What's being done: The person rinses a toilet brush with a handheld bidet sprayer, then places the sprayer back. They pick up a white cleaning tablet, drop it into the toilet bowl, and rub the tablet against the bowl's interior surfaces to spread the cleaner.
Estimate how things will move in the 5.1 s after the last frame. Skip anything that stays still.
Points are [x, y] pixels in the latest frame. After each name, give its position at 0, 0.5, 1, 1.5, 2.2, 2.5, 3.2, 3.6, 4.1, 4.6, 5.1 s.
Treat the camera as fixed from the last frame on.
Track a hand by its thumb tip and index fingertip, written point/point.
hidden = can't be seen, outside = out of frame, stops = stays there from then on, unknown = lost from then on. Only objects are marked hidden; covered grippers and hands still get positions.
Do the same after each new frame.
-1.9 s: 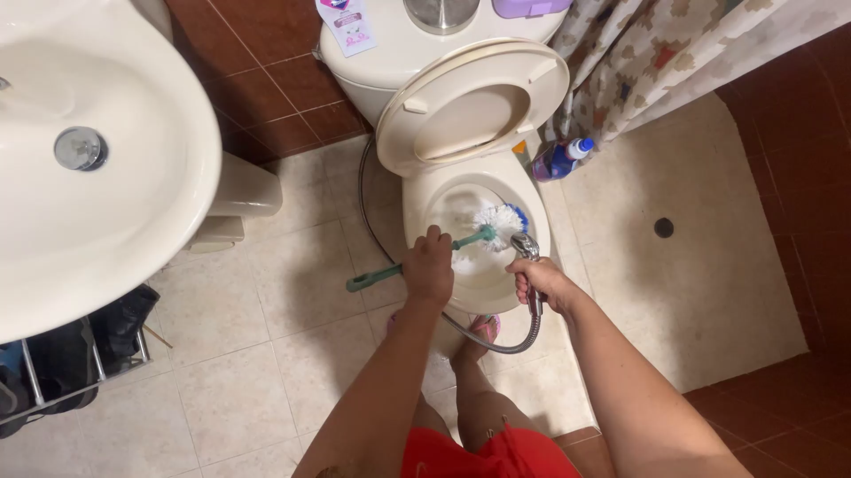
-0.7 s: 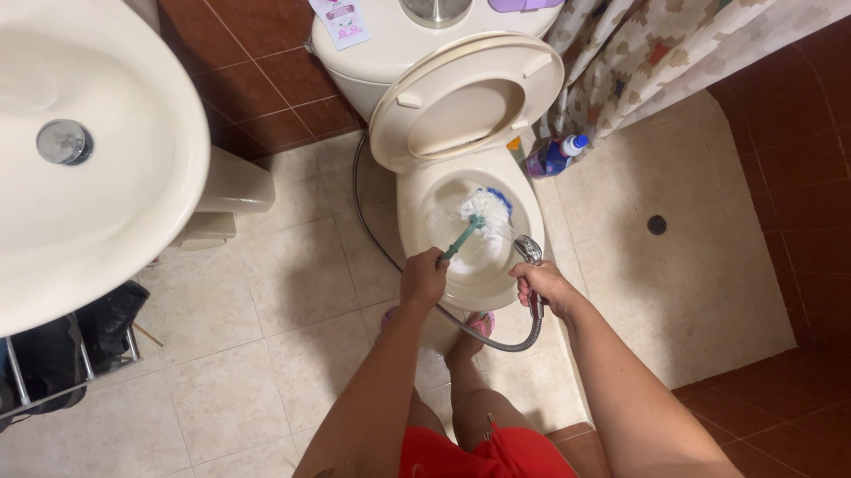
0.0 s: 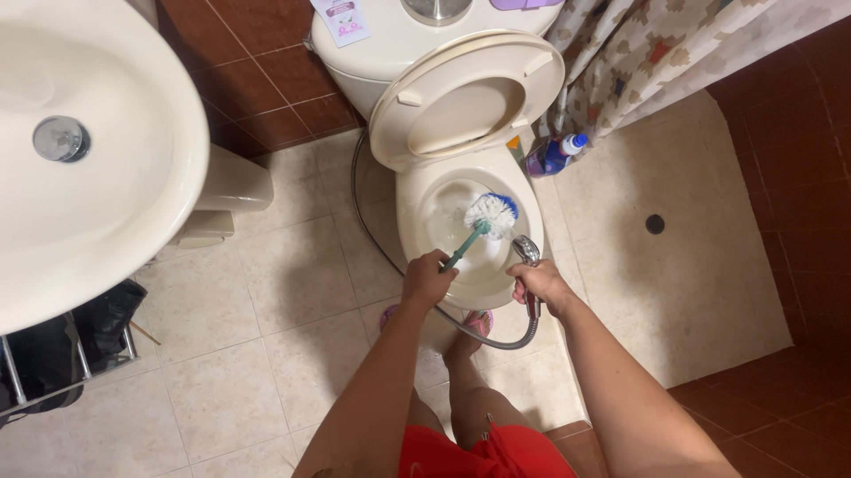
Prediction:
left hand: [456, 270]/[449, 263] [449, 264]/[451, 271] [447, 270]/[454, 280] [439, 279]/[435, 269] [430, 272]/[435, 267] [429, 277]/[435, 273] [447, 279]/[440, 262] [449, 274]/[450, 272] stops

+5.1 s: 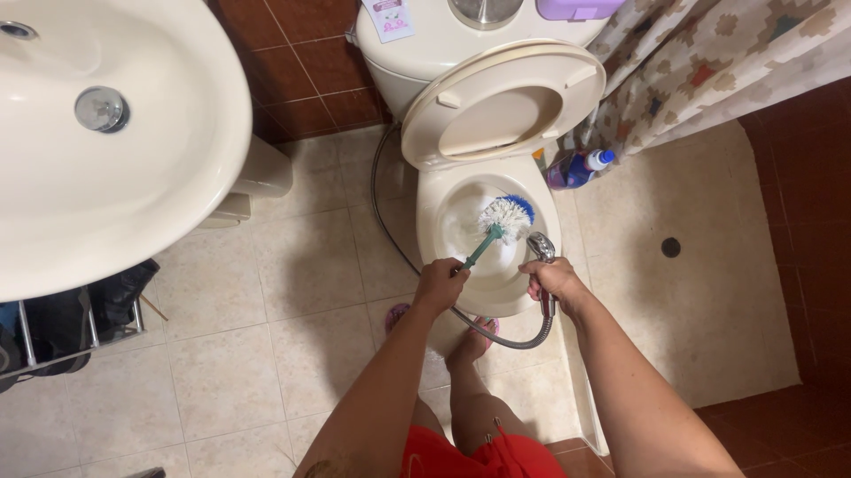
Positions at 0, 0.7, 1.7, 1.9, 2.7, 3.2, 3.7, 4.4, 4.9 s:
toilet brush with green handle: [485, 243] [486, 242] [485, 240] [493, 233] [503, 240] [505, 232] [523, 211] [539, 251] [545, 273]
chrome bidet sprayer with hose: [544, 258] [544, 256] [546, 257] [539, 265] [500, 276] [493, 287] [469, 257] [491, 254] [505, 249]
left hand: [467, 272]/[463, 270] [469, 271]/[466, 272] [469, 269]/[469, 275] [488, 274]/[476, 247] [501, 310]/[497, 279] [487, 322]/[486, 289] [474, 284]/[469, 279] [494, 269]/[480, 277] [508, 264]/[495, 273]
right hand: [522, 267]/[532, 280] [522, 266]/[531, 277] [522, 267]/[531, 280] [518, 271]/[520, 281] [526, 241]/[484, 257] [490, 247]/[506, 233] [536, 237]/[540, 227] [560, 282]/[564, 283] [568, 290]/[573, 293]

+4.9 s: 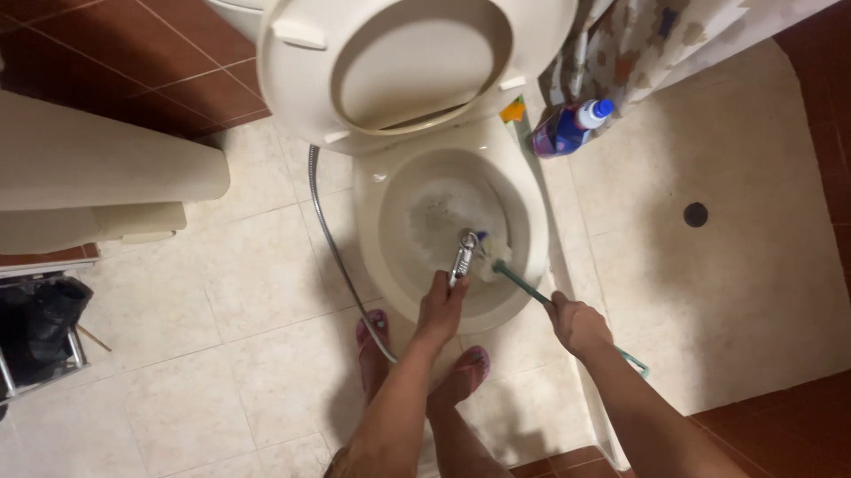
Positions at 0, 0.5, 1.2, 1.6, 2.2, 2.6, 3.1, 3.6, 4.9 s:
toilet brush with green handle: [521, 283] [560, 193] [533, 137] [530, 134] hidden hidden hidden hidden hidden
chrome bidet sprayer with hose: [463, 258] [503, 215] [514, 158] [518, 147] [530, 110] outside hidden hidden hidden
left hand: [466, 279]/[452, 289] [503, 238]/[488, 248] [516, 178]/[497, 196] [517, 167]/[501, 187] [530, 137]/[511, 155] [424, 37]/[381, 17] outside unknown
right hand: [549, 305]/[557, 307] [586, 236]/[587, 236] [535, 152]/[535, 151] [529, 130]/[525, 133] [530, 89]/[519, 93] outside unknown

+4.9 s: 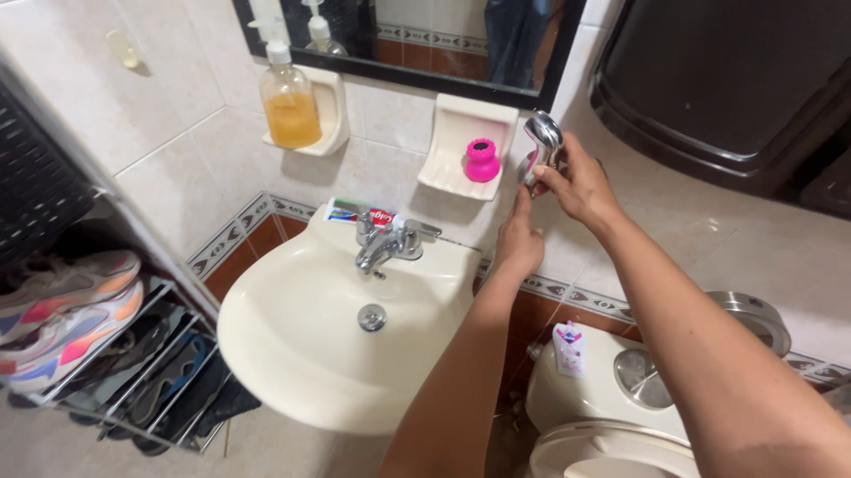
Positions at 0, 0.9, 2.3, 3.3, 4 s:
left hand: [537, 230]/[518, 184] [562, 245]/[567, 235] outside outside/[826, 438] outside
right hand: [537, 170]/[544, 140] [584, 210]/[584, 202] outside outside outside

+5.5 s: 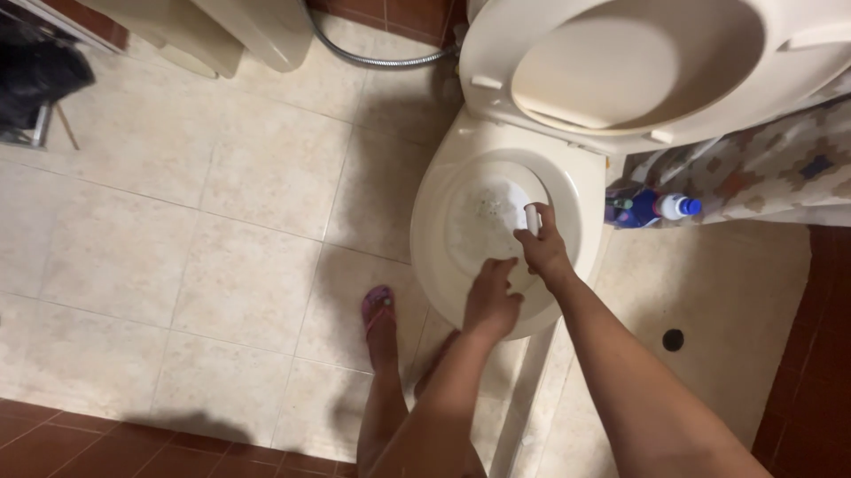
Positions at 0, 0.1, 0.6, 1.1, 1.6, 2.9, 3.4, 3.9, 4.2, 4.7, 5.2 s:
white toilet cleaning tablet: [533, 219] [528, 224] [534, 221] [547, 224] [571, 217] [569, 226] [544, 233] [558, 263] [552, 267] [544, 268] [545, 269]
left hand: [518, 297]/[516, 260] [501, 295]/[500, 260] [480, 293]/[478, 261] [479, 293]/[477, 266] [483, 292]/[480, 269] [480, 300]/[475, 276] [455, 307]/[448, 283] [456, 309]/[450, 289] [460, 305]/[454, 291] stops
right hand: [515, 235]/[526, 209] [511, 235]/[528, 214] [516, 231]/[538, 208] [528, 229]/[545, 210] [548, 217]/[574, 197] [546, 226]/[566, 217] [525, 239]/[540, 218] [564, 224]/[540, 250] [554, 236]/[548, 260] [550, 233]/[542, 259] [557, 235]/[546, 258]

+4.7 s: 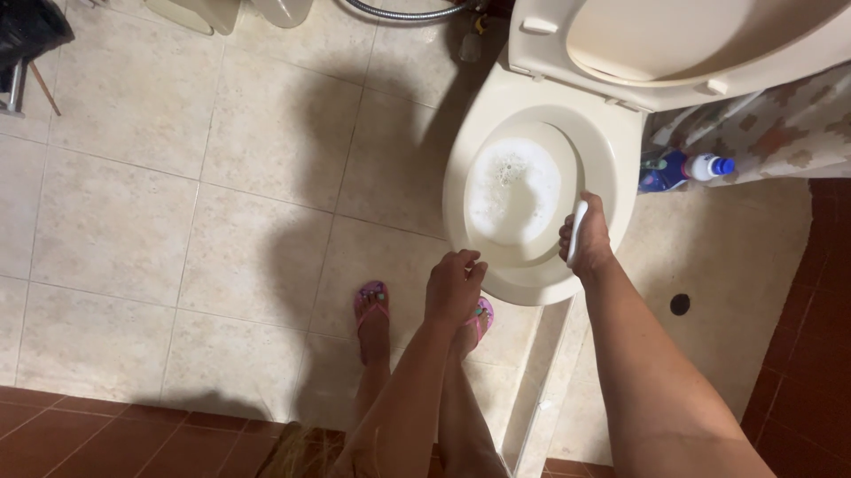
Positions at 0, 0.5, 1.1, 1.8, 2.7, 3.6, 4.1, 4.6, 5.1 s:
white toilet cleaning tablet: [577, 231] [578, 232] [554, 224] [580, 219] [540, 215] [554, 206] [557, 210] stops
left hand: [483, 264]/[477, 256] [487, 263]/[481, 257] [543, 255]/[538, 239] [550, 238]/[549, 201] [526, 213]/[529, 183] [526, 194]/[531, 177] [526, 167]/[539, 151] [517, 166]/[534, 146] [517, 157]/[537, 141]
right hand: [584, 195]/[575, 222] [592, 196]/[579, 221] [584, 193]/[558, 215] [622, 203]/[573, 216] [572, 206]/[538, 214] [578, 186]/[554, 202] [574, 189]/[554, 209] [580, 196]/[560, 211] [582, 198]/[560, 213]

